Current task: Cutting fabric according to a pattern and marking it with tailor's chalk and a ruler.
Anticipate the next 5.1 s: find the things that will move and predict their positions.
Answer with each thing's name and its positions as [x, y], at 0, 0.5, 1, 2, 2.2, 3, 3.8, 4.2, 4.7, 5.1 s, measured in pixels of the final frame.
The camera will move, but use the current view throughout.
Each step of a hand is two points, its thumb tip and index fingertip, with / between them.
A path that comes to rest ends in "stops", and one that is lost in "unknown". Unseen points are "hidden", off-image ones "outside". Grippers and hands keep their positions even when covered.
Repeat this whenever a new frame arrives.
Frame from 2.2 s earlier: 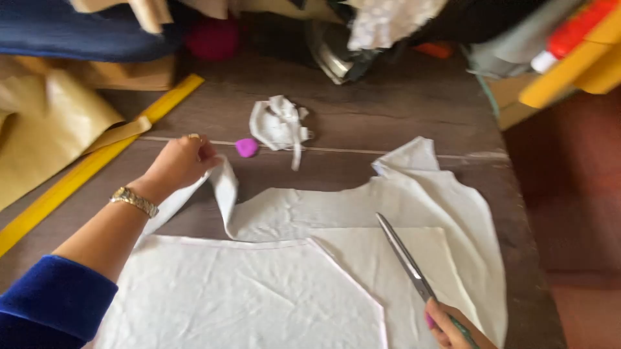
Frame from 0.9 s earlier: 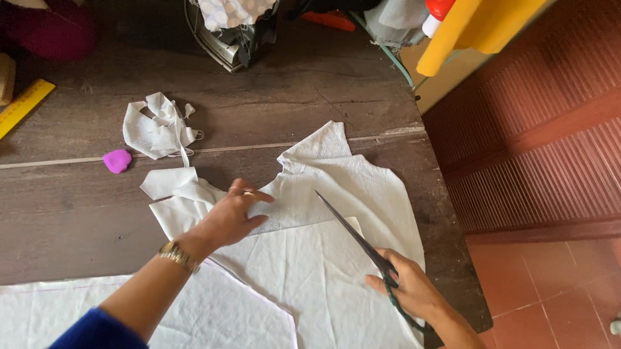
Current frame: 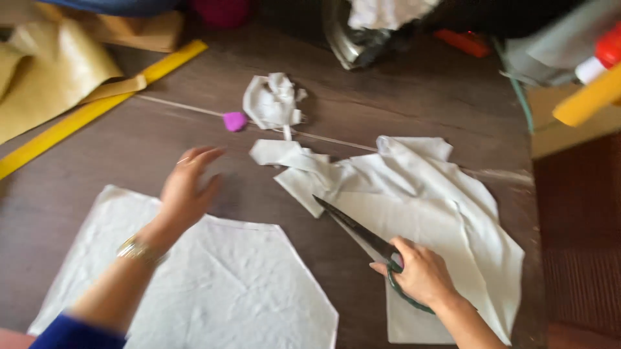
green-handled tailor's scissors: [382, 250] [363, 194] [289, 176] [289, 176] [289, 176] hidden hidden hidden hidden hidden
purple tailor's chalk: [235, 121] [235, 121] [243, 120] [151, 105] [134, 148] [75, 148] [68, 190] [54, 234] [78, 172] [43, 191]
long yellow ruler: [97, 109] [97, 109] [97, 109] [51, 241] [59, 297] outside outside outside outside outside
left hand: [219, 177]/[224, 151] [28, 285]/[33, 264] [31, 199]/[25, 179] [6, 271]/outside [33, 320]/[23, 343] [92, 306]/[80, 281] [92, 301]/[82, 277] [88, 301]/[80, 277] [86, 304]/[78, 279] outside/[58, 323]
right hand: [372, 267]/[393, 254] [379, 206]/[390, 191] [247, 121]/[265, 118] [166, 109]/[166, 104] [147, 150]/[150, 146] [84, 150]/[85, 144] [78, 189]/[77, 188] [72, 231]/[74, 232] [90, 170]/[91, 169] [56, 189]/[56, 187]

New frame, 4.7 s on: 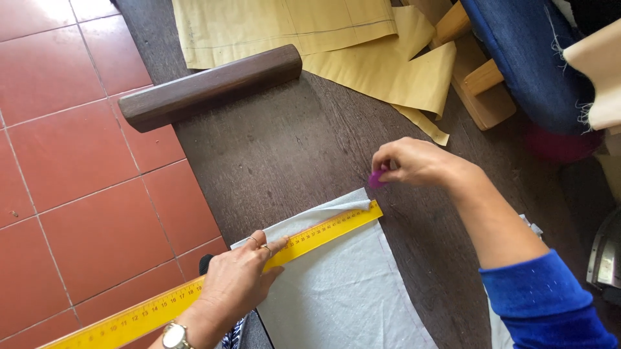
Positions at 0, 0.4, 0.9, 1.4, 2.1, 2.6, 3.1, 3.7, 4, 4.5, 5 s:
purple tailor's chalk: [377, 179] [353, 175] [332, 182] [318, 192] [297, 214] [328, 186] [291, 205] [236, 252] [269, 228] [456, 214] [475, 246]
long yellow ruler: [204, 289] [182, 307] [169, 316] [168, 313] [160, 316] [148, 328] [137, 335] [130, 338] [133, 338] [209, 256] [255, 147]
left hand: [281, 271]/[284, 238] [242, 295]/[249, 260] [236, 296]/[245, 262] [238, 294]/[245, 262] [236, 293]/[245, 259] [218, 308]/[226, 274] [212, 309]/[220, 272] [218, 307]/[222, 272] [218, 311]/[221, 274] [197, 281]/[202, 239] [294, 162]/[304, 133]
right hand: [381, 182]/[379, 179] [355, 177]/[356, 176] [336, 184]/[335, 183] [321, 194]/[320, 192] [306, 222]/[301, 222] [332, 189]/[335, 187] [298, 205]/[299, 203] [243, 251]/[242, 247] [281, 233]/[280, 228] [453, 213]/[455, 212] [501, 340]/[500, 325]

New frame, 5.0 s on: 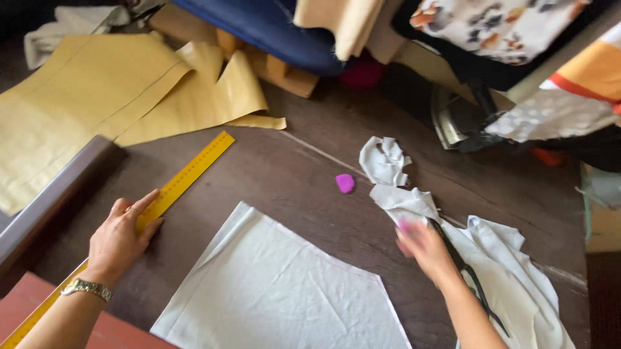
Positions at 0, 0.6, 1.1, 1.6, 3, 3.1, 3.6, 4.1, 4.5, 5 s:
purple tailor's chalk: [345, 182] [345, 182] [345, 182] [345, 182] [442, 299] [448, 347] outside outside outside outside
long yellow ruler: [121, 233] [149, 207] [169, 192] [176, 186] [287, 237] [326, 257] [347, 248] [357, 244] stops
left hand: [160, 221]/[155, 194] [158, 226]/[146, 202] [144, 221]/[136, 196] [156, 222]/[143, 195] [325, 274]/[331, 268] [359, 297]/[359, 293] [374, 308]/[375, 298] [378, 294]/[377, 288] stops
right hand: [400, 233]/[397, 223] outside outside outside [432, 301]/[436, 295] [435, 348]/[441, 347] outside outside outside outside

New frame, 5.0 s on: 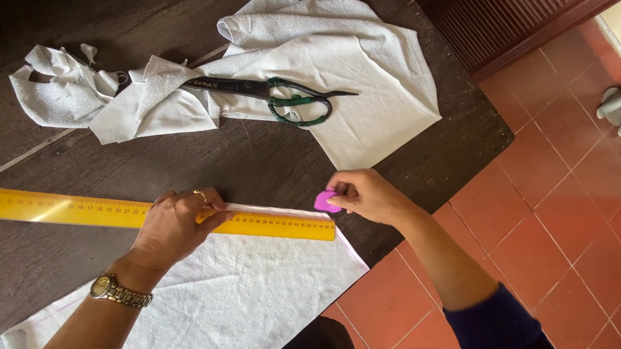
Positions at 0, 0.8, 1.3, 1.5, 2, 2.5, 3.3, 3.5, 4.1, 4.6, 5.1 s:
purple tailor's chalk: [327, 202] [329, 237] [377, 304] [413, 340] outside [427, 348] [339, 211] [335, 205] [382, 262] [420, 297] [334, 184]
long yellow ruler: [144, 215] [153, 212] [291, 222] [344, 266] [366, 275] [366, 273] [361, 276] [359, 276] [360, 277] [369, 243] [304, 181]
left hand: [225, 214]/[220, 212] [244, 219]/[236, 218] [295, 211]/[244, 169] [332, 239]/[306, 197] [349, 249]/[324, 202] [350, 252]/[325, 203] [339, 251]/[319, 207] [338, 252]/[317, 207] [340, 250]/[316, 205] [339, 231]/[292, 190] outside
right hand: [331, 202]/[330, 196] [332, 240]/[329, 231] [383, 310]/[375, 302] [414, 343]/[412, 341] outside outside/[430, 348] [341, 212]/[345, 209] [339, 207]/[341, 202] [383, 261]/[386, 268] [431, 303]/[423, 295] [337, 189]/[343, 182]

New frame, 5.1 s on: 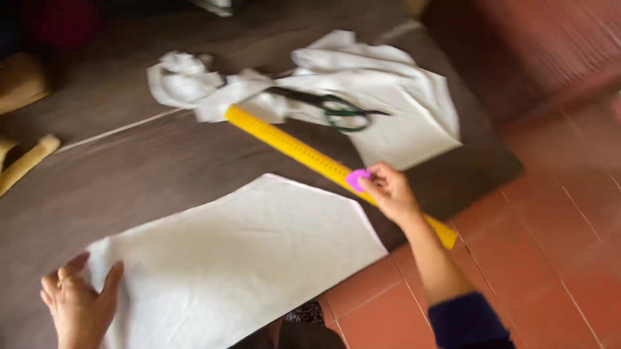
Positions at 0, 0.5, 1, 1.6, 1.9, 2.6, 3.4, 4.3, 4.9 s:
purple tailor's chalk: [358, 179] [287, 152] [279, 131] [379, 171] [384, 164] [381, 212] [386, 232] [383, 211] [422, 213]
long yellow ruler: [335, 173] [273, 140] [278, 141] [307, 135] [339, 125] [340, 146] [359, 189] [359, 167] [337, 240]
left hand: [121, 270]/[82, 257] outside [127, 323]/[100, 320] [303, 153]/[305, 130] [322, 131]/[325, 108] [330, 163]/[325, 155] [351, 202]/[347, 203] [356, 187]/[351, 175] [332, 240]/[341, 234]
right hand: [360, 181]/[366, 177] [291, 151]/[294, 143] [280, 131]/[285, 126] [377, 171]/[384, 163] [381, 167]/[387, 160] [386, 216]/[380, 222] [390, 237]/[389, 244] [384, 216]/[386, 223] [424, 220]/[424, 225]

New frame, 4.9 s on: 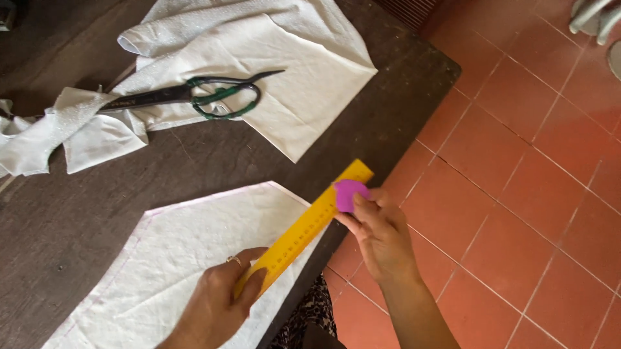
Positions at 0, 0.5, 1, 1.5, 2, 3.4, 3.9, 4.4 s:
purple tailor's chalk: [351, 195] [364, 217] [347, 225] [340, 224] [321, 272] [62, 212] stops
long yellow ruler: [267, 269] [270, 291] [273, 289] [274, 293] [254, 276] outside stops
white cut fabric pattern piece: [170, 286] [170, 286] [170, 286] [170, 286] [170, 286] hidden hidden outside
left hand: [261, 271]/[273, 254] [279, 282]/[276, 247] [281, 284]/[280, 248] [284, 281]/[283, 247] [256, 281]/[253, 248] unknown
right hand: [359, 199]/[362, 204] [367, 218]/[369, 220] [349, 226]/[356, 210] [336, 226]/[346, 214] [316, 276]/[323, 262] unknown

